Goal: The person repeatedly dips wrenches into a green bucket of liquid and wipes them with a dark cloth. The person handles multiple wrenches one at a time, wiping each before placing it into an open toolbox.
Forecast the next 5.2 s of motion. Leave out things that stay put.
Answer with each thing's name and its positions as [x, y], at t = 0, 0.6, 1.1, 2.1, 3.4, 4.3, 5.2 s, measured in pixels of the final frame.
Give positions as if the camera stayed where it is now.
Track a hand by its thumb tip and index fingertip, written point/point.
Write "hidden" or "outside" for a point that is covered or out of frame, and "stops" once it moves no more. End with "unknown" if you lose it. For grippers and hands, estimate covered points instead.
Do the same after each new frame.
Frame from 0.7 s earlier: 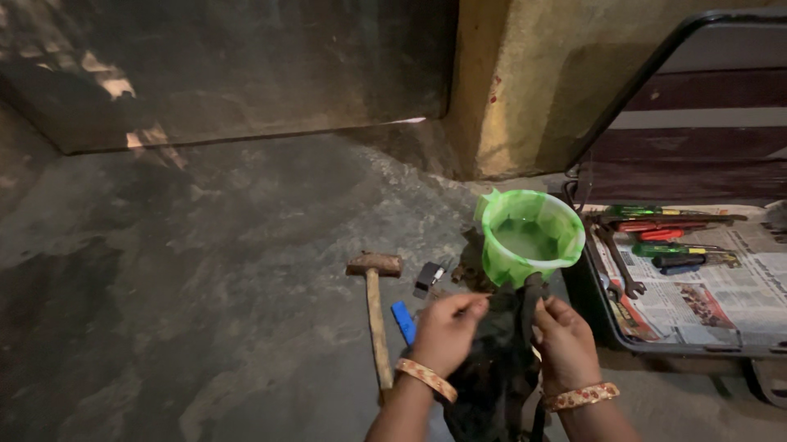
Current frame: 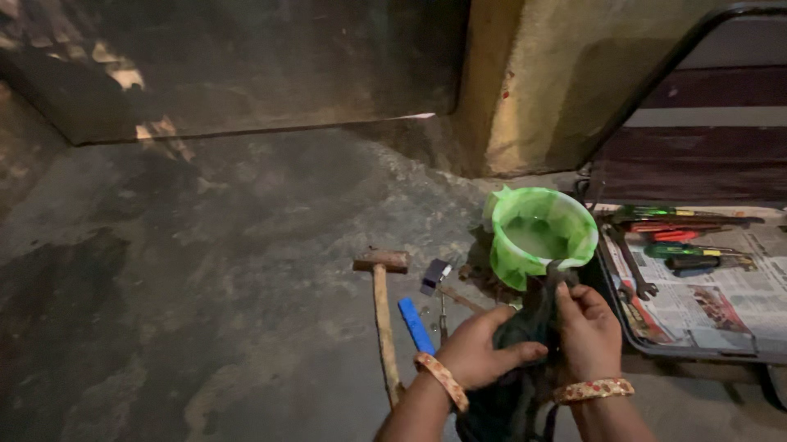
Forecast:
dark cloth: [514, 374] [501, 332] [505, 332] [494, 347] [491, 337] [513, 343] [495, 359]
rusty open-ended wrench: [559, 292] [547, 283] [550, 288] [576, 308] [549, 303] [552, 300] [539, 308]
left hand: [541, 348]/[514, 314] [503, 286]/[479, 287] [486, 286]/[480, 293] [504, 304]/[494, 282] [464, 270]/[480, 277] [514, 333]/[526, 326] [503, 335]/[504, 309]
right hand: [564, 287]/[568, 297] [542, 284]/[538, 285] [546, 287]/[543, 290] [578, 311]/[575, 308] [530, 314]/[542, 331] [571, 297]/[553, 290] [547, 323]/[531, 322]

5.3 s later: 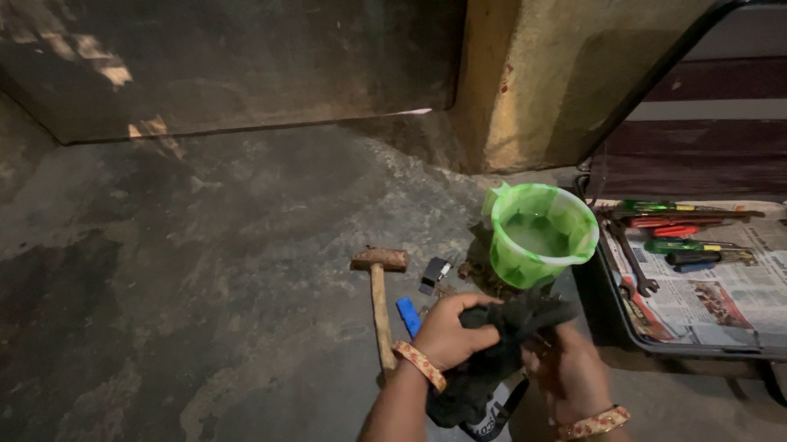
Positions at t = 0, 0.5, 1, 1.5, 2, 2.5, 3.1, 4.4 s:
dark cloth: [492, 359] [506, 357] [506, 361] [508, 356] [517, 365] [511, 369] [499, 376] [503, 375]
rusty open-ended wrench: [536, 307] [541, 308] [546, 310] hidden hidden hidden [564, 322] [546, 299]
left hand: [496, 334]/[502, 310] [511, 355]/[519, 324] [509, 337]/[520, 315] [511, 336]/[520, 313] [521, 353]/[530, 328] [515, 343]/[517, 322] [519, 339]/[507, 327] [524, 324]/[521, 307]
right hand: [556, 313]/[532, 307] [562, 309]/[560, 322] [552, 335]/[544, 319] [585, 306]/[554, 292] [582, 305]/[560, 301] [565, 315]/[549, 307] [576, 317]/[567, 310] [543, 338]/[531, 329]

